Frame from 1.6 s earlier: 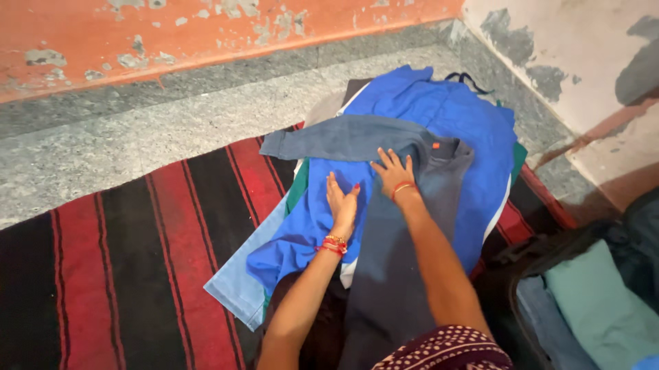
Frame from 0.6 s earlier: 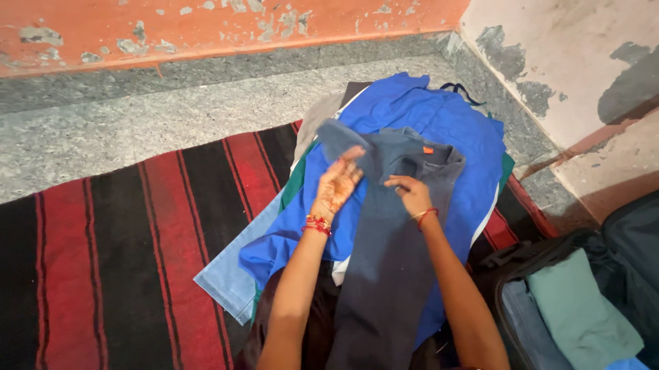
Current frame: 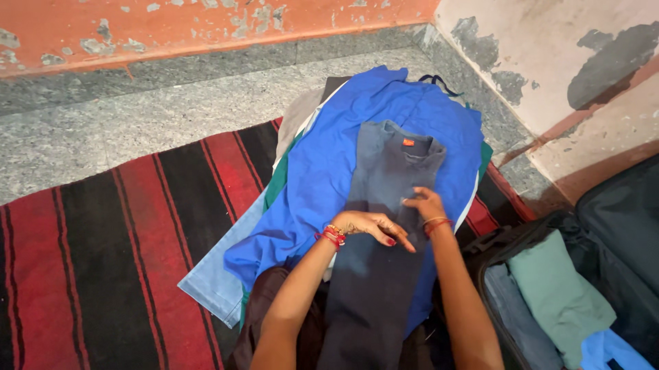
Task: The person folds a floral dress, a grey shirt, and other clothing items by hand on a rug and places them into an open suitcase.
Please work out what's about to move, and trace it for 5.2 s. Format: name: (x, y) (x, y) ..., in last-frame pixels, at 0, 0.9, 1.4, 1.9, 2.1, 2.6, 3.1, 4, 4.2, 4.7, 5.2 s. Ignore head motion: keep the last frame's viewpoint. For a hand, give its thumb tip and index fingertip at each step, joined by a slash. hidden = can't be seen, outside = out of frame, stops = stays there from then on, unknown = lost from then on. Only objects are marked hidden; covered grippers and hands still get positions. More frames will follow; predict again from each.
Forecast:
grey long-sleeved shirt: (383, 234) (388, 225) (384, 231) (385, 228) (388, 227) (390, 226) (389, 217) (388, 229) (387, 231) (386, 247) (386, 256)
left hand: (391, 248)/(406, 250) (394, 252)/(404, 229) (370, 186)/(373, 187) (368, 195)/(361, 183) (360, 200)/(360, 180) (363, 202)/(373, 190) (368, 203)/(384, 188) (362, 203)/(367, 190) (364, 210)/(369, 193) (368, 222)/(372, 204) (380, 277)/(391, 268)
right hand: (405, 199)/(412, 186) (494, 128)/(485, 120) (365, 238)/(362, 224) (399, 191)/(405, 175) (404, 176)/(406, 163) (408, 178)/(417, 156) (375, 158)/(383, 132) (388, 222)/(393, 203) (382, 257)/(397, 232) (391, 298)/(399, 280) (402, 302)/(405, 293)

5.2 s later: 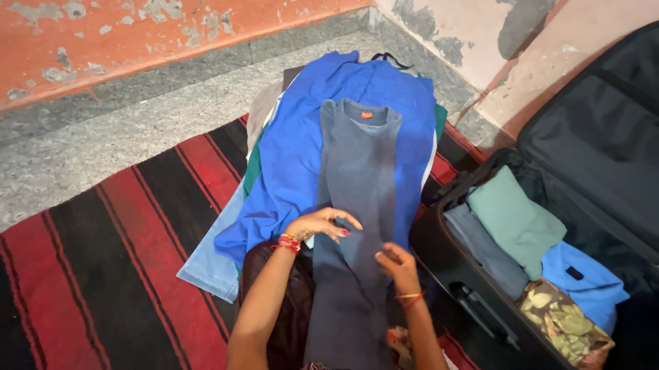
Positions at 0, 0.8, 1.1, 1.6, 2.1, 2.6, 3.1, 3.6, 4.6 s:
grey long-sleeved shirt: (355, 218) (360, 230) (360, 237) (362, 236) (364, 190) (362, 184) (362, 187) (363, 184) (367, 202)
left hand: (350, 234)/(359, 225) (323, 248)/(329, 239) (320, 284)/(352, 277) (322, 311)/(356, 314) (335, 194)/(341, 205) (346, 210)/(348, 194) (341, 218)/(340, 211) (342, 222)/(325, 197) (336, 199)/(339, 195)
right hand: (378, 256)/(380, 249) (372, 293)/(378, 285) (385, 317)/(371, 290) (397, 341)/(369, 297) (402, 228)/(396, 229) (391, 231)/(398, 221) (384, 234)/(387, 227) (383, 249)/(398, 232) (397, 270)/(379, 245)

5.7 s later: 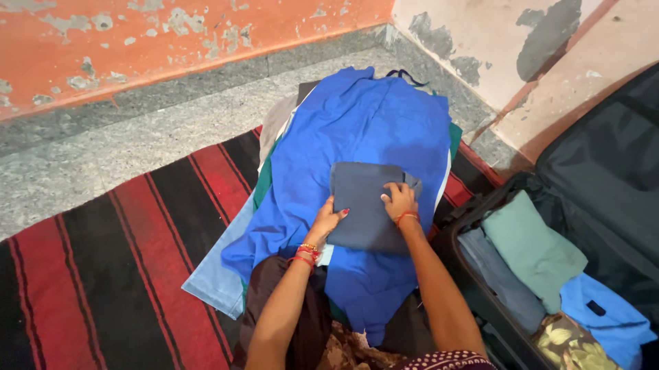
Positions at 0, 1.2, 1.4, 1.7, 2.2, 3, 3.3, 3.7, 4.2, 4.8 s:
grey long-sleeved shirt: (371, 206) (378, 163) (372, 205) (364, 243) (368, 248) (370, 249) (374, 251) (367, 249) (368, 247) (370, 255)
left hand: (347, 210)/(341, 194) (330, 194)/(345, 191) (313, 188)/(337, 195) (325, 203)/(332, 205) (323, 257)/(311, 235) (314, 249)/(313, 244) (338, 232)/(333, 223) (303, 238)/(311, 236) (327, 211)/(332, 205) (363, 197)/(356, 194)
right hand: (382, 197)/(385, 185) (407, 182)/(392, 151) (375, 243)/(354, 221) (361, 314)/(348, 281) (350, 300)/(358, 279) (338, 281)/(342, 275) (347, 271)/(362, 257) (337, 286)/(335, 272) (361, 278)/(370, 257) (371, 275)/(385, 251)

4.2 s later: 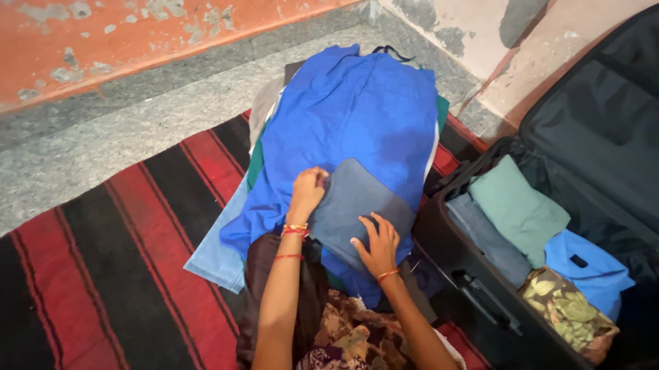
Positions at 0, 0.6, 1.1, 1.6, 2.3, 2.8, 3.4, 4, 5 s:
grey long-sleeved shirt: (359, 212) (360, 218) (354, 214) (346, 219) (361, 228) (362, 226) (382, 218) (572, 216) (500, 236)
left hand: (318, 182)/(323, 176) (351, 165)/(345, 162) (348, 167)/(344, 154) (326, 168)/(324, 153) (350, 191)/(348, 174) (344, 193)/(326, 186) (356, 186)/(351, 171) (528, 173)/(523, 147) (467, 219)/(460, 185)
right hand: (353, 240)/(361, 219) (362, 236)/(374, 213) (384, 202)/(392, 196) (360, 213)/(363, 193) (383, 232)/(408, 217) (392, 252)/(407, 241) (408, 244)/(424, 220) (597, 255)/(631, 242) (521, 275)/(548, 273)

